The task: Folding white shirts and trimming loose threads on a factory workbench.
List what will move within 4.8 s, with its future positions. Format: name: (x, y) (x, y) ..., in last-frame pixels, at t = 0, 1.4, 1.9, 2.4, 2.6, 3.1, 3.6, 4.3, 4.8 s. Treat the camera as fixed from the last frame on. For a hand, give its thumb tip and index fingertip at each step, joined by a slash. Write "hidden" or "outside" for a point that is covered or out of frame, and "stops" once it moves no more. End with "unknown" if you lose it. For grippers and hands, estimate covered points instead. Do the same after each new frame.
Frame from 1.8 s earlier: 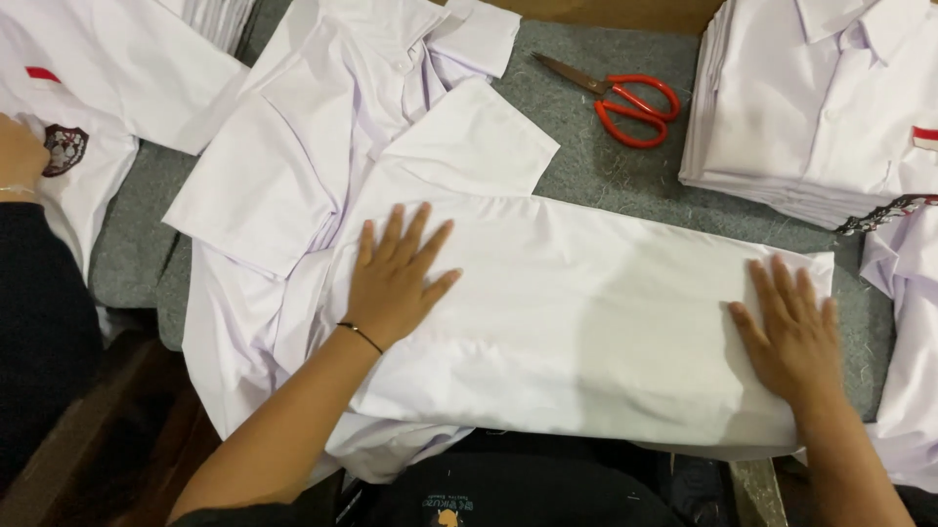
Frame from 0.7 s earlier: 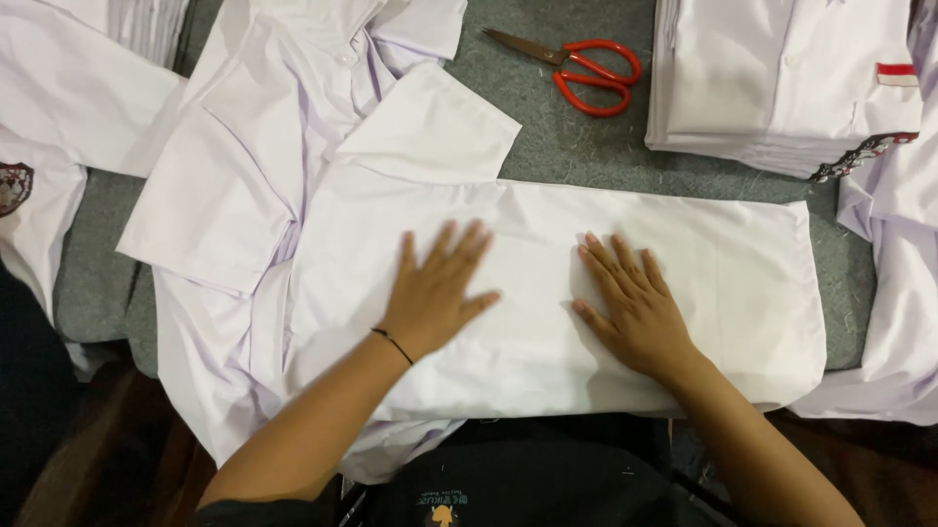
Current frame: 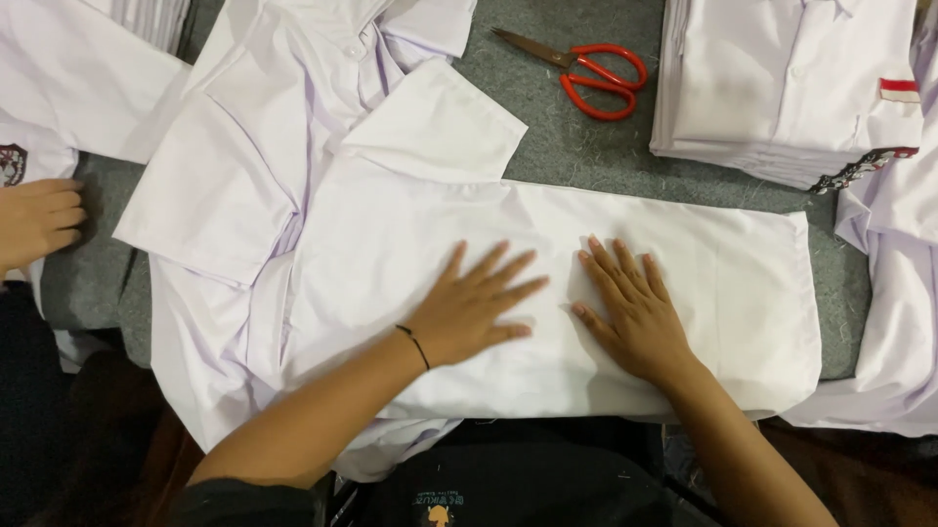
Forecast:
left hand: (526, 330)/(540, 276) (337, 149)/(335, 128) (344, 149)/(345, 119) (549, 267)/(546, 214) (539, 267)/(537, 214) stops
right hand: (574, 308)/(582, 254) (576, 311)/(581, 260) (575, 311)/(580, 261) (611, 275)/(624, 222) (717, 248)/(745, 208) (620, 286)/(638, 229) (775, 250)/(816, 221) (793, 238)/(813, 213) (749, 236)/(768, 212)

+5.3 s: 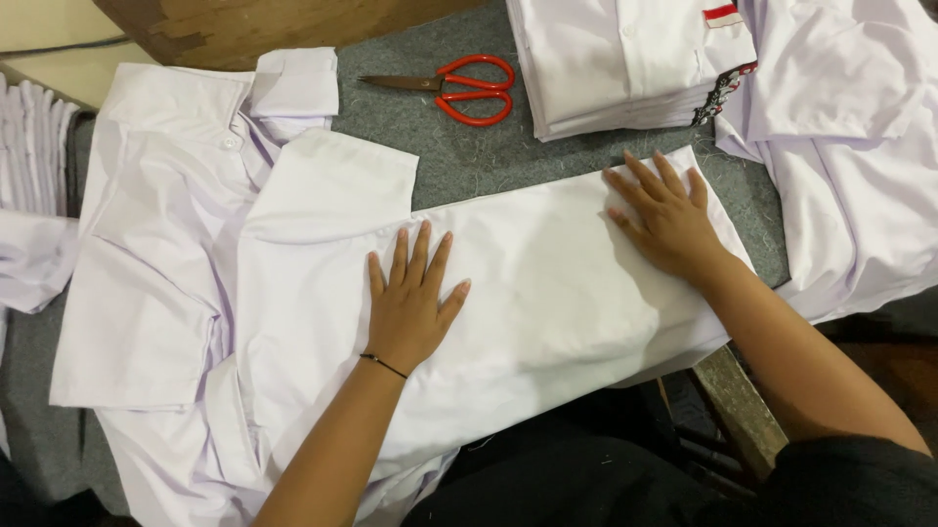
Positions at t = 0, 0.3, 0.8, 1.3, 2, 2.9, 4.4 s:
white short-sleeved shirt: (472, 305) (470, 306) (470, 305) (469, 303) (467, 300) (471, 309) (453, 256)
right hand: (616, 205)/(613, 173) (688, 140)/(694, 144) (689, 137)/(686, 141) (644, 155)/(653, 137) (605, 187)/(609, 137) (687, 170)/(723, 178) (687, 229)/(689, 225)

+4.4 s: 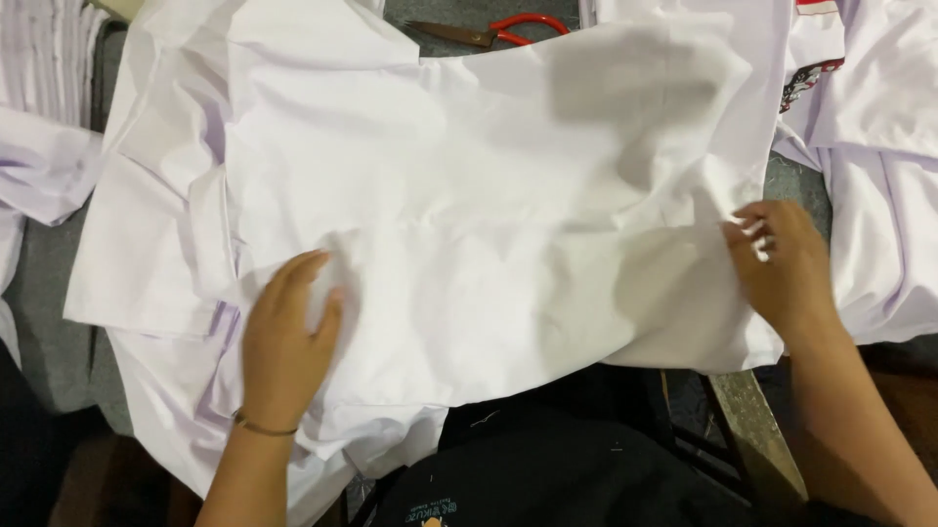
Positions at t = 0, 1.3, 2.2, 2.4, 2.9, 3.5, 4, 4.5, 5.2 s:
left hand: (338, 295)/(326, 256) (311, 348)/(284, 309) (560, 343)/(577, 309) (570, 340)/(564, 269) (603, 308)/(607, 262) (639, 356)/(662, 333) (605, 418)/(642, 406) (639, 279)/(632, 216) (697, 378)/(699, 301)
right hand: (729, 229)/(732, 225) (812, 298)/(817, 284) (623, 240)/(619, 205) (627, 236)/(619, 205) (632, 231)/(620, 207) (639, 227)/(623, 209) (673, 203)/(646, 201) (725, 204)/(693, 193) (737, 206)/(708, 191)

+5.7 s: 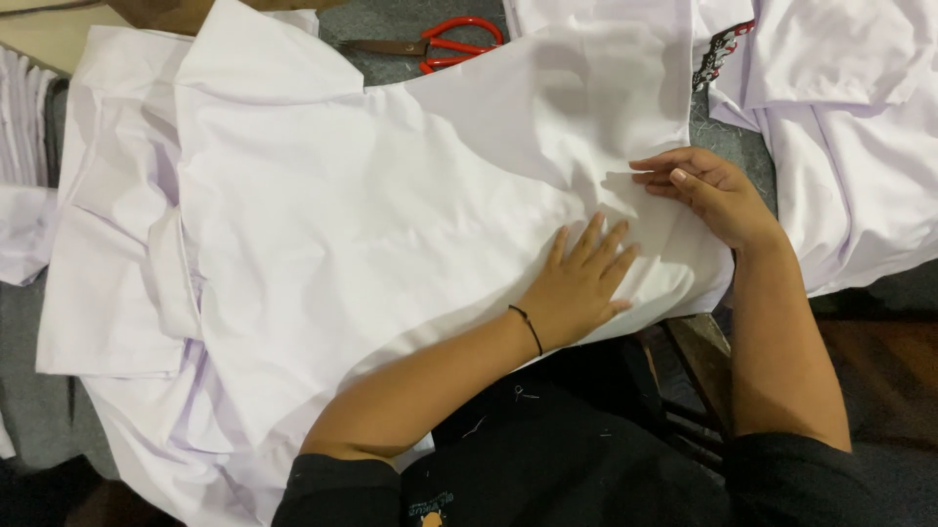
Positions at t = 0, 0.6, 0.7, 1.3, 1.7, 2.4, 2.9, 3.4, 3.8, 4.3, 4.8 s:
white short-sleeved shirt: (435, 234) (433, 232) (435, 233) (445, 232) (451, 232) (427, 210) (406, 185) (404, 184) (403, 188) (401, 191) (394, 191)
left hand: (631, 309)/(644, 254) (643, 288)/(651, 243) (636, 266)/(634, 215) (638, 329)/(658, 313) (226, 229)/(201, 198) (110, 149)/(97, 156) (176, 222)/(124, 175) (214, 352)/(173, 334) (198, 362)/(164, 337) (467, 272)/(465, 224) (657, 409)/(696, 373)
right hand: (673, 175)/(649, 167) (694, 161)/(672, 154) (708, 152)/(693, 148) (687, 166)/(698, 185) (680, 150)/(701, 167) (727, 32)/(736, 29) (678, 104)/(694, 82) (696, 243)/(714, 255) (691, 270)/(702, 263) (623, 208)/(610, 183) (559, 201)/(535, 181)

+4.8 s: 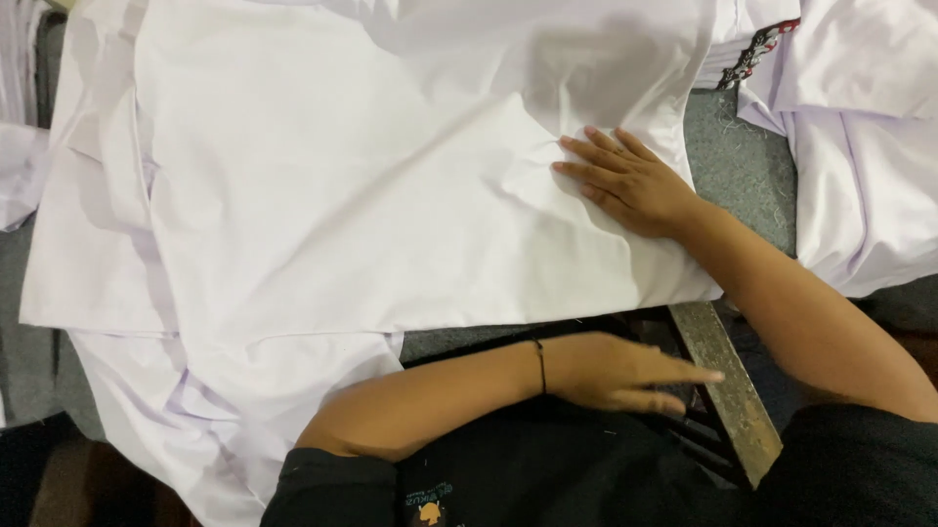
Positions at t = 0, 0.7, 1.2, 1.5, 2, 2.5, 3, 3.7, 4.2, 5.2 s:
white short-sleeved shirt: (413, 164) (412, 158) (414, 161) (416, 158) (421, 162) (417, 164) (424, 178) (392, 181) (405, 183) (368, 186)
left hand: (672, 405)/(713, 372) (657, 346)/(673, 323) (657, 383)/(672, 362) (649, 367)/(655, 302) (704, 288)/(690, 226) (699, 288)/(697, 244) (525, 268)/(525, 218) (246, 345)/(169, 306) (314, 357)/(268, 311) (269, 427)/(203, 396)
right hand: (584, 188)/(560, 166) (590, 177)/(569, 161) (594, 177)/(573, 164) (635, 116)/(587, 154) (617, 110)/(586, 159) (611, 126)/(586, 157) (601, 162)/(575, 149) (592, 186)/(568, 161) (592, 191)/(573, 169) (588, 194)/(572, 173)

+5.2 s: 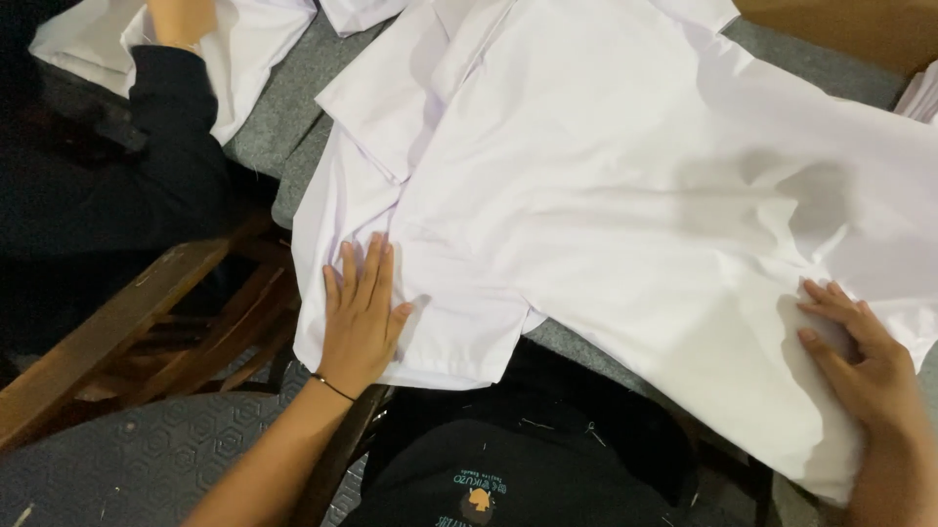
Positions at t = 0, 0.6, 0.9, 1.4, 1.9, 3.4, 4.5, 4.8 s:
white short-sleeved shirt: (638, 190) (640, 191) (658, 201) (677, 214) (688, 210) (683, 222) (668, 203) (674, 198)
left hand: (419, 307)/(394, 248) (441, 312)/(430, 249) (471, 295)/(461, 226) (546, 214)/(550, 180) (518, 202)/(521, 160) (509, 199)/(520, 161) (512, 201)/(521, 162) (518, 201)/(524, 165)
right hand: (804, 333)/(802, 305) (805, 332)/(801, 305) (774, 276)/(771, 247) (551, 321)/(547, 255) (604, 238)/(609, 183) (573, 302)/(556, 240) (637, 352)/(645, 280) (655, 403)/(645, 336)

